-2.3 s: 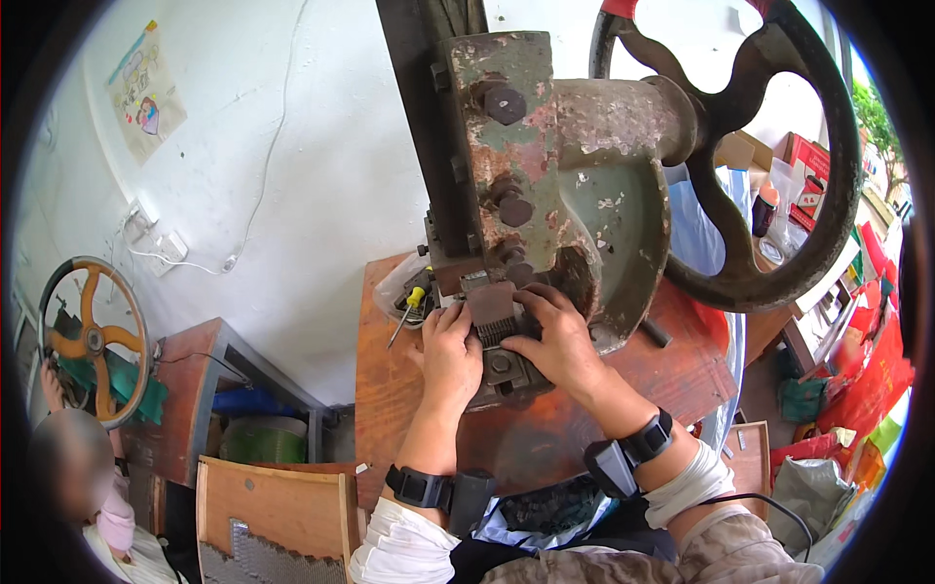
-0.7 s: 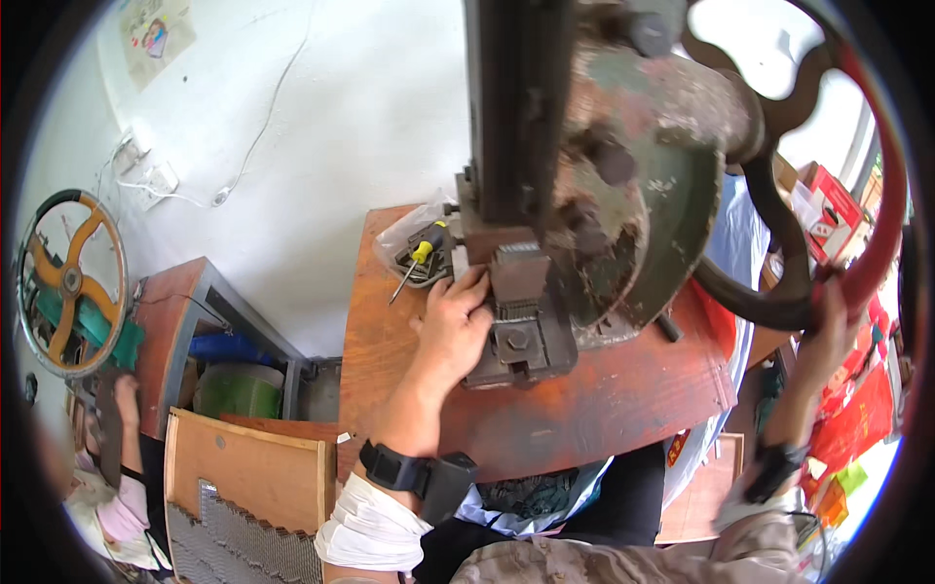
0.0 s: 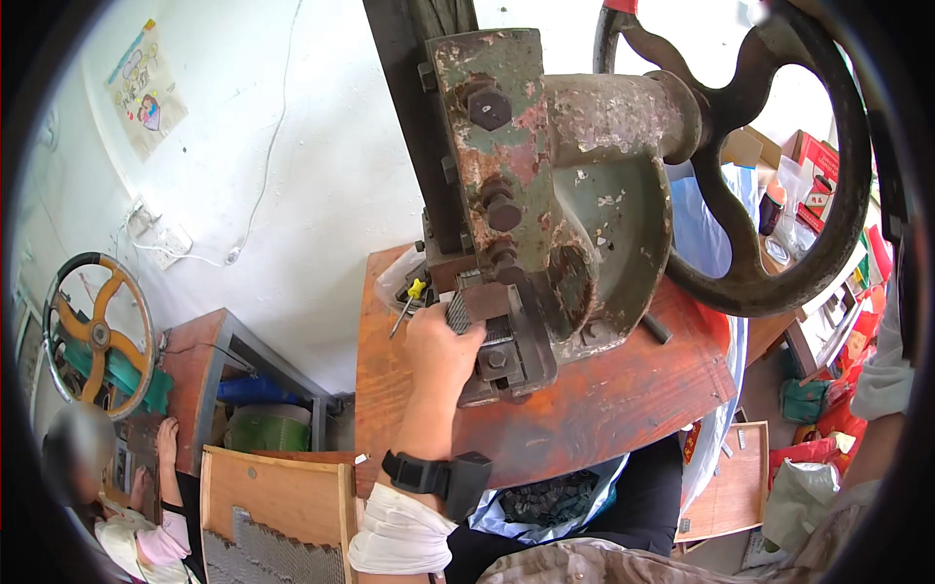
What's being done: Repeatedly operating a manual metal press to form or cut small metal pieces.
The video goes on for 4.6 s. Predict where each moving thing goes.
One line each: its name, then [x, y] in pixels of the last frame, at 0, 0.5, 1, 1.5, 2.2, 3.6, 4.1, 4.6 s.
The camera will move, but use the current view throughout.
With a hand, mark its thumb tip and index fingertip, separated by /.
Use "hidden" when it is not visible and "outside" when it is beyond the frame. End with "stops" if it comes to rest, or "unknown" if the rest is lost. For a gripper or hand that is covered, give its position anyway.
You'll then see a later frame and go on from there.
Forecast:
bundle of small metal strips: [460, 311] [504, 434] [515, 432] [457, 486] hidden hidden hidden hidden
bundle of small metal strips: hidden hidden hidden hidden hidden [399, 363] [484, 313] [491, 326]
left hand: [480, 321]/[458, 313] [505, 456]/[487, 421] [518, 447]/[494, 410] [423, 464]/[473, 466] [240, 512]/[230, 505] [398, 385]/[384, 358] [497, 313]/[490, 297] [468, 318]/[473, 290]

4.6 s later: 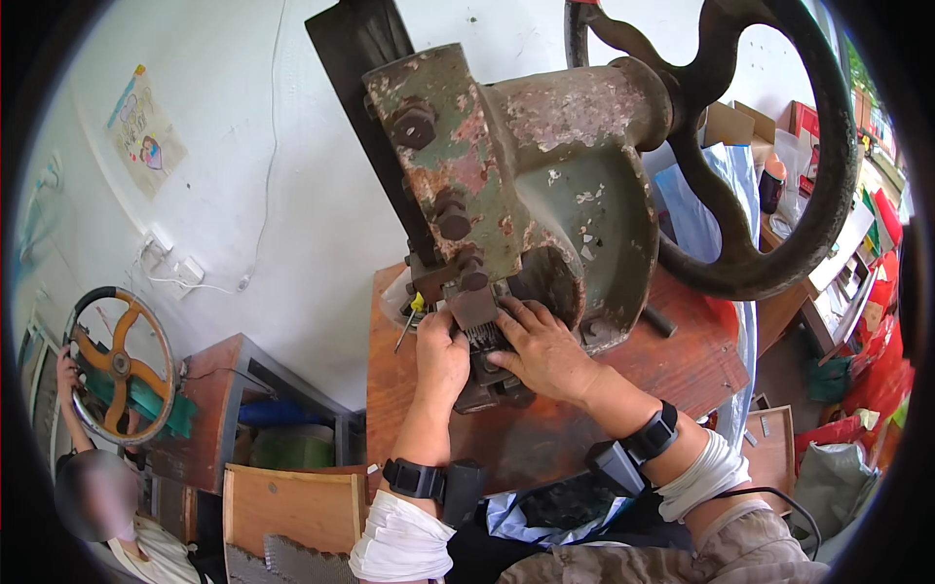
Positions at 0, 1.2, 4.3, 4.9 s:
bundle of small metal strips: [484, 337] [494, 331] [447, 454] [505, 444]
left hand: [461, 332]/[464, 304] [470, 337]/[470, 308] [468, 459]/[443, 439] [511, 457]/[485, 432]
right hand: [499, 361]/[500, 310] [495, 349]/[499, 299] [773, 370]/[771, 352] [538, 454]/[527, 411]

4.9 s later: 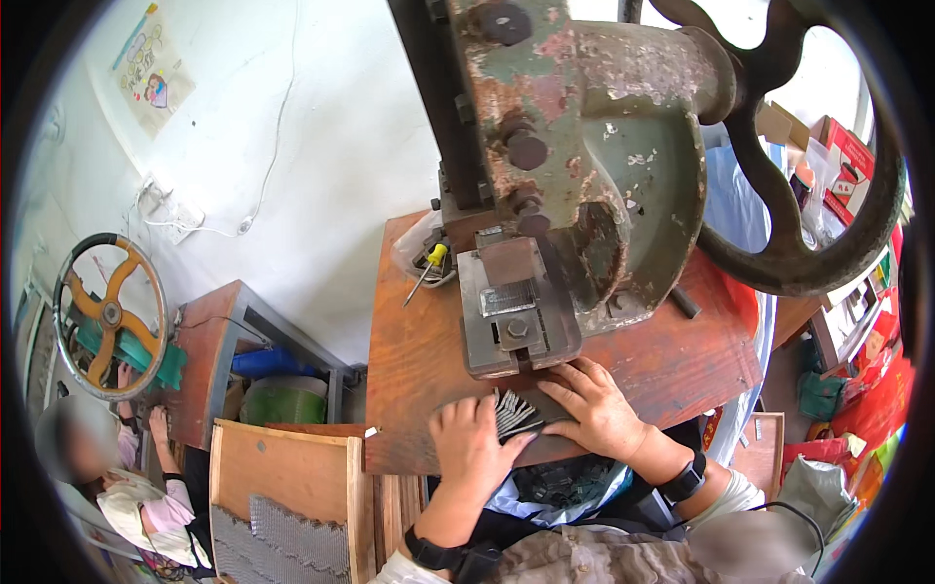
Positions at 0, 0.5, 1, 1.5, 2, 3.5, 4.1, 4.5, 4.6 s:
large black and red press handwheel: [754, 76] [754, 76] [754, 76] [754, 76] [754, 76] [754, 76] [754, 76] [754, 76] [794, 80]
bundle of small metal strips: [514, 416] [478, 471] [310, 516] [221, 521] hidden hidden hidden hidden hidden
bundle of small metal strips: hidden hidden [271, 505] [271, 505] [266, 507] [506, 292] [511, 294] [511, 301] [541, 292]
left hand: [519, 430]/[494, 401] [439, 448]/[494, 454] [367, 494]/[360, 483] [272, 519]/[258, 499] [275, 521]/[260, 500] [480, 283]/[482, 257] [481, 287]/[485, 259] [491, 296]/[491, 263] [498, 296]/[496, 260]
right hand: [548, 429]/[542, 382] [558, 412]/[557, 384] [575, 412]/[572, 393] [576, 406]/[570, 390] [575, 405]/[569, 390] [524, 309]/[541, 279] [513, 311]/[539, 260] unknown

